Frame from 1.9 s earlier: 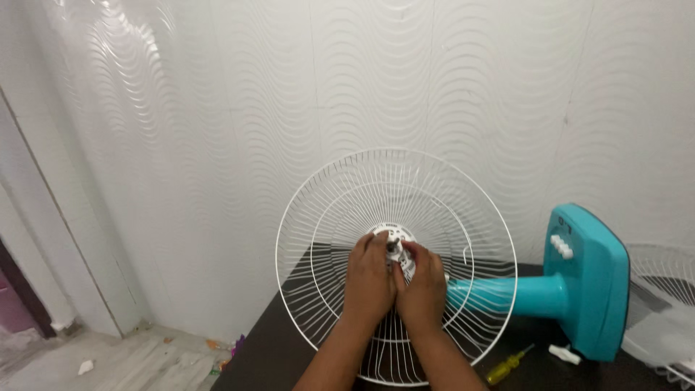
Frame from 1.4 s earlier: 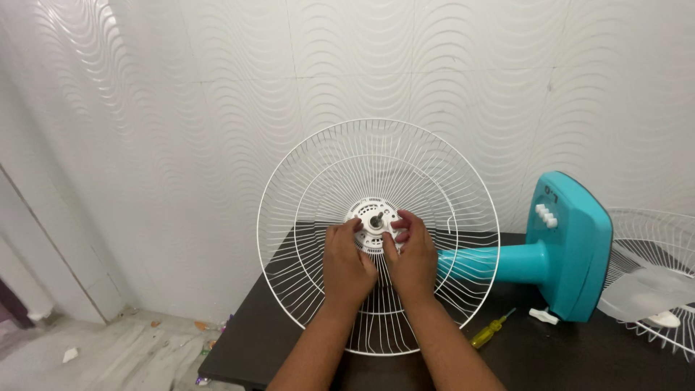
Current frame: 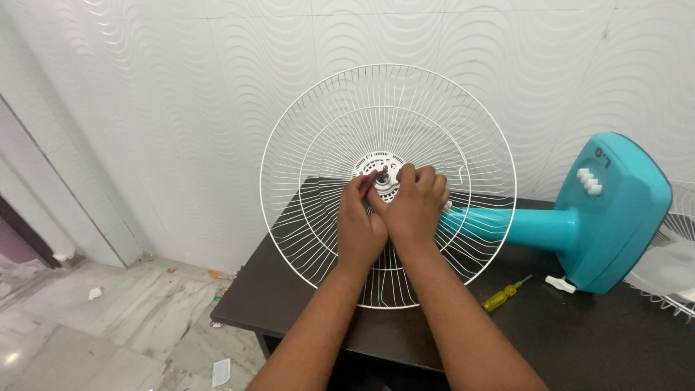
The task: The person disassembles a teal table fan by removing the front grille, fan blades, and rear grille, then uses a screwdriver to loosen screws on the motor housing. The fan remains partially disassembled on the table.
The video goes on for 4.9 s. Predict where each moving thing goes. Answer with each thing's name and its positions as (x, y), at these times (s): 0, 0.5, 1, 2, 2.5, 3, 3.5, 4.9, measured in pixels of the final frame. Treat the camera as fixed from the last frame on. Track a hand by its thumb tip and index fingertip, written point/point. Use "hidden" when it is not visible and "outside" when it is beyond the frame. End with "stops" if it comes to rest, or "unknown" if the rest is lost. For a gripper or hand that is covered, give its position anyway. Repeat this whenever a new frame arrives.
left hand: (369, 211)/(365, 175) (379, 209)/(374, 170) (378, 211)/(360, 172) (390, 205)/(364, 177) (389, 205)/(363, 180) (384, 202)/(361, 176) (396, 202)/(369, 174) (386, 195)/(360, 181)
right hand: (368, 189)/(402, 181) (383, 197)/(400, 171) (378, 193)/(407, 173) (415, 184)/(424, 179) (376, 194)/(398, 174) (373, 190)/(391, 171) (404, 188)/(409, 174) (382, 197)/(396, 169)

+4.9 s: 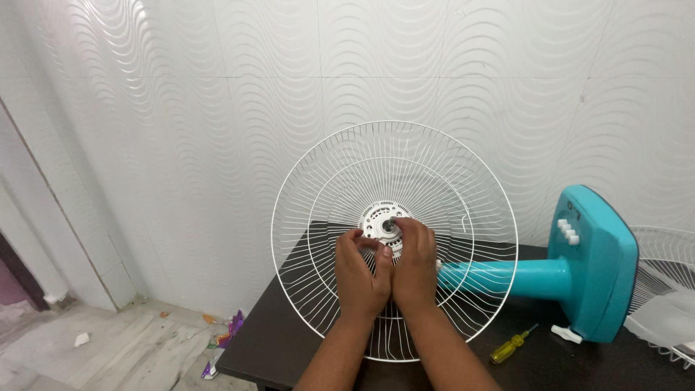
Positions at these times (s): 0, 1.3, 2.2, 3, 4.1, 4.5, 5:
left hand: (388, 248)/(364, 233) (383, 252)/(376, 219) (374, 265)/(371, 230) (377, 269)/(368, 233) (369, 263)/(366, 233) (377, 256)/(363, 231) (379, 261)/(369, 234)
right hand: (384, 249)/(397, 223) (386, 250)/(388, 232) (394, 249)/(409, 226) (406, 245)/(412, 219) (392, 254)/(410, 229) (381, 253)/(409, 228) (392, 255)/(410, 229)

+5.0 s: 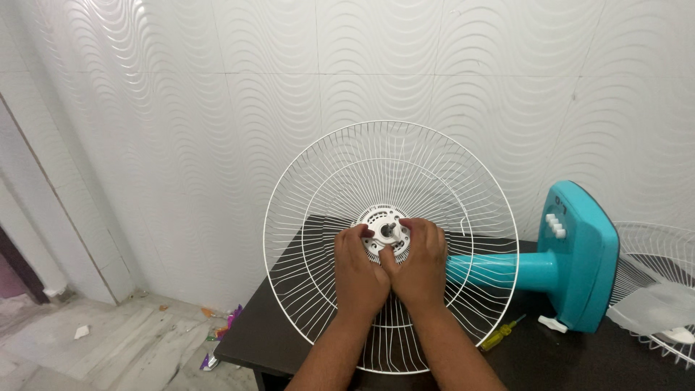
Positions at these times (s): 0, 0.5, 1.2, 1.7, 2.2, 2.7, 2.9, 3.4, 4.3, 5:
left hand: (373, 256)/(364, 229) (373, 247)/(358, 222) (378, 245)/(371, 220) (365, 258)/(363, 227) (360, 257)/(360, 229) (360, 257)/(363, 232) (358, 260)/(361, 232) (373, 254)/(367, 224) (383, 253)/(371, 225) (378, 257)/(369, 227)
right hand: (387, 249)/(405, 223) (375, 248)/(399, 225) (376, 247)/(396, 223) (393, 247)/(397, 221) (371, 246)/(403, 224) (368, 246)/(399, 224) (368, 243)/(393, 222) (375, 247)/(380, 224) (379, 251)/(417, 198) (372, 247)/(407, 207)

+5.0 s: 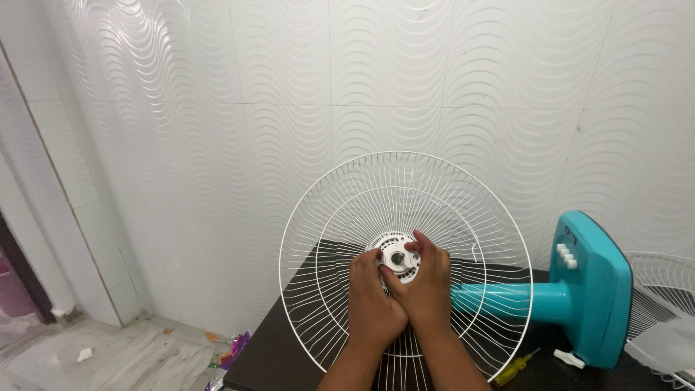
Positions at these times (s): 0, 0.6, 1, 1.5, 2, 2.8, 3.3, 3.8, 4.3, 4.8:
white plastic lock nut: (397, 260) (399, 258) (397, 258) (397, 257) (400, 255) (398, 257) (399, 258) (405, 269) (406, 276) (410, 274)
teal fan stand: (571, 295) (571, 295) (571, 295) (571, 295) (571, 295) (571, 295) (571, 295) (571, 293) (560, 290) (558, 290)
left hand: (387, 280)/(379, 251) (390, 284)/(385, 251) (391, 280)/(381, 251) (391, 279)/(375, 251) (391, 284)/(379, 252) (394, 281)/(380, 248) (395, 284)/(380, 253) (395, 289)/(377, 252) (399, 288)/(380, 249) (405, 294)/(395, 269)
right hand: (381, 270)/(416, 232) (381, 270)/(412, 244) (387, 275)/(412, 241) (388, 271)/(416, 236) (401, 270)/(414, 238) (388, 270)/(408, 242) (403, 271)/(420, 237) (389, 272)/(416, 245) (394, 283)/(408, 263) (402, 277)/(416, 256)

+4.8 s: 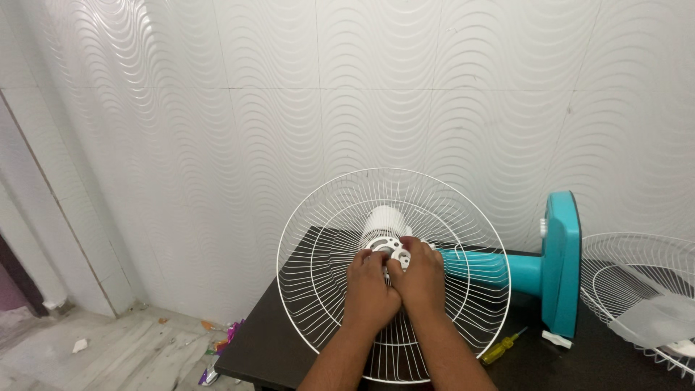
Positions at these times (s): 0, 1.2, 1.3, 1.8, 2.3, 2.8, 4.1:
white plastic lock nut: (400, 258) (396, 269) (397, 269) (403, 277) (422, 270) outside (677, 368)
left hand: (394, 278)/(385, 254) (400, 282)/(397, 257) (401, 281)/(399, 257) (403, 287)/(402, 260) (413, 287)/(405, 268) (420, 290)/(406, 263) (395, 269)/(385, 246)
right hand: (392, 261)/(405, 240) (401, 262)/(403, 256) (401, 265)/(403, 259) (402, 285)/(406, 274) (419, 285)/(430, 275) outside (490, 346)/(493, 338)

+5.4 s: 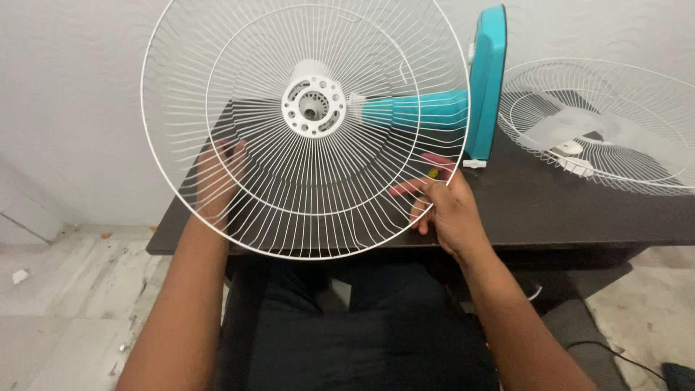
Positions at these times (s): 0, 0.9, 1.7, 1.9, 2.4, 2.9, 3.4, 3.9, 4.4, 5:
white wire rear grille: (311, 111) outside (667, 93) (654, 96) (604, 81) stops
white fan motor housing: (312, 90) (312, 90) (312, 90) (312, 90) (312, 90) (312, 90) (312, 90) (309, 87) (287, 100) (277, 110)
yellow screwdriver: (433, 173) (433, 173) (433, 173) (433, 173) (433, 173) (433, 173) (421, 175) (427, 182) (431, 182) (313, 141)
left hand: (240, 145)/(230, 145) (251, 147)/(234, 143) (245, 148)/(229, 145) (245, 148)/(229, 144) (245, 147)/(229, 143) (244, 149)/(230, 146) (267, 146)/(235, 120) (315, 108)/(297, 59) (278, 111)/(267, 75) (285, 129)/(253, 89)
right hand: (428, 180)/(423, 155) outside (680, 169)/(662, 181) outside/(665, 175) (657, 185)/(650, 193) (439, 185)/(441, 162) (403, 188)/(418, 174) (420, 197)/(428, 182) (424, 195)/(430, 180) (323, 154)/(323, 142)

